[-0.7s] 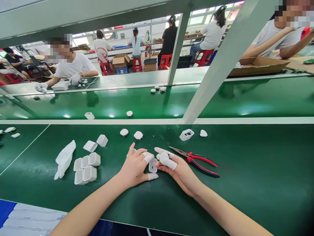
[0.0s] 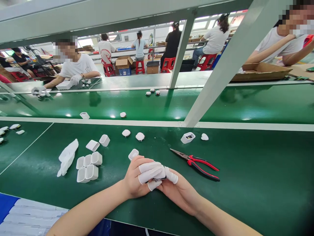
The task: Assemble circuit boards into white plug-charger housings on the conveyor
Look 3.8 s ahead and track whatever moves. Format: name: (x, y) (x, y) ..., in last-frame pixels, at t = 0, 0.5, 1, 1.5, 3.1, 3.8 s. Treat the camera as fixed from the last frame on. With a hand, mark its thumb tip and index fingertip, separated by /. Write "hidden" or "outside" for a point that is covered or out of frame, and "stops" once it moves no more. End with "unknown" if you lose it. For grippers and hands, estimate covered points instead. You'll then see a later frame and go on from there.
white charger housing: (153, 178) (151, 177) (155, 167) (154, 165) (156, 160) (156, 161)
circuit board with white cap: (160, 173) (158, 174) (161, 160) (156, 165) stops
left hand: (157, 181)/(162, 172) (158, 177)/(163, 170) (153, 176)/(161, 153) (153, 174)/(155, 146) (154, 163)/(154, 151) (157, 166)/(156, 152)
right hand: (162, 170)/(153, 169) (161, 172)/(149, 167) (160, 165)/(160, 149) (160, 171)/(152, 156) (156, 168)/(155, 155) (153, 168)/(152, 160)

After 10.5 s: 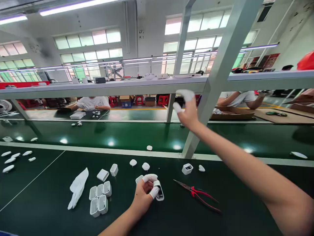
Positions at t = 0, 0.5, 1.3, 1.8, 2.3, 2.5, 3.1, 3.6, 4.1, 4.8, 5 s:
white charger housing: (159, 191) (162, 147) (120, 142) stops
circuit board with white cap: (160, 193) (143, 169) (122, 141) stops
white charger housing: (139, 180) (142, 182) (140, 182) (151, 183) (150, 184) (150, 183) (155, 188) (156, 189) stops
circuit board with white cap: (146, 167) (146, 167) (147, 165) (167, 175) (162, 178) (164, 176) (168, 172) (163, 181) (164, 178) (159, 184) (159, 185)
left hand: (159, 187)/(156, 178) (152, 186)/(150, 171) (135, 194)/(137, 177) (158, 188)/(157, 169) (156, 191)/(154, 179) (155, 190)/(155, 176) (157, 194)/(157, 178) (159, 197)/(159, 183) (155, 190)/(157, 187) (157, 202)/(155, 175) (157, 203)/(154, 175)
right hand: (172, 108)/(175, 95) (154, 147)/(154, 143) (141, 167)/(140, 163) (164, 177)/(157, 169) (161, 192)/(156, 177) (163, 188)/(159, 176) (170, 178)/(162, 179) (162, 194)/(156, 192) (163, 191)/(162, 176) (162, 196)/(155, 180) (161, 197)/(155, 182)

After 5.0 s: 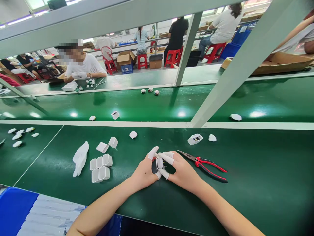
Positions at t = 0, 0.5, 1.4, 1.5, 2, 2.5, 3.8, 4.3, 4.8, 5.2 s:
left hand: (159, 173)/(157, 148) (158, 173)/(157, 148) (160, 172)/(158, 148) (160, 171)/(158, 148) (160, 171)/(158, 147) (160, 171)/(158, 147) (160, 169)/(158, 145) (160, 169)/(158, 145) (159, 167)/(158, 146) (158, 166)/(156, 146)
right hand: (164, 168)/(157, 156) (163, 169)/(154, 156) (162, 169)/(154, 155) (162, 168)/(155, 155) (163, 167)/(157, 154) (163, 167)/(155, 154) (164, 166)/(158, 155) (164, 166)/(157, 155) (159, 163)/(156, 150) (160, 163)/(156, 148)

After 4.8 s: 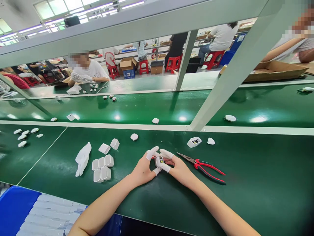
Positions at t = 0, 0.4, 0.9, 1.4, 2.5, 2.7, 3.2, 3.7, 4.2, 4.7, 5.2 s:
white charger housing: (159, 161) (157, 160) (158, 158) (164, 166) (157, 160) (160, 162) stops
circuit board with white cap: (161, 161) (160, 159) (164, 155) (165, 155) (159, 160) (162, 162) stops
left hand: (159, 168)/(158, 148) (158, 167)/(156, 148) (159, 167)/(158, 148) (162, 173)/(164, 153) (158, 167)/(153, 144) (160, 171)/(154, 144) (161, 171)/(155, 144) (160, 171)/(155, 144) (160, 170)/(155, 144) (160, 170)/(156, 145) (160, 170)/(157, 146)
right hand: (159, 164)/(157, 151) (160, 163)/(156, 149) (165, 161)/(163, 148) (166, 159)/(164, 147) (164, 166)/(157, 152) (164, 168)/(158, 154) stops

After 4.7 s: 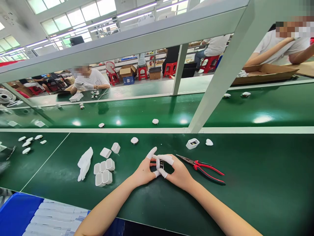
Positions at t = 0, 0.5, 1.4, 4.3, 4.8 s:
right hand: (163, 168)/(157, 157) (163, 168)/(156, 158) (161, 169)/(157, 165) unknown

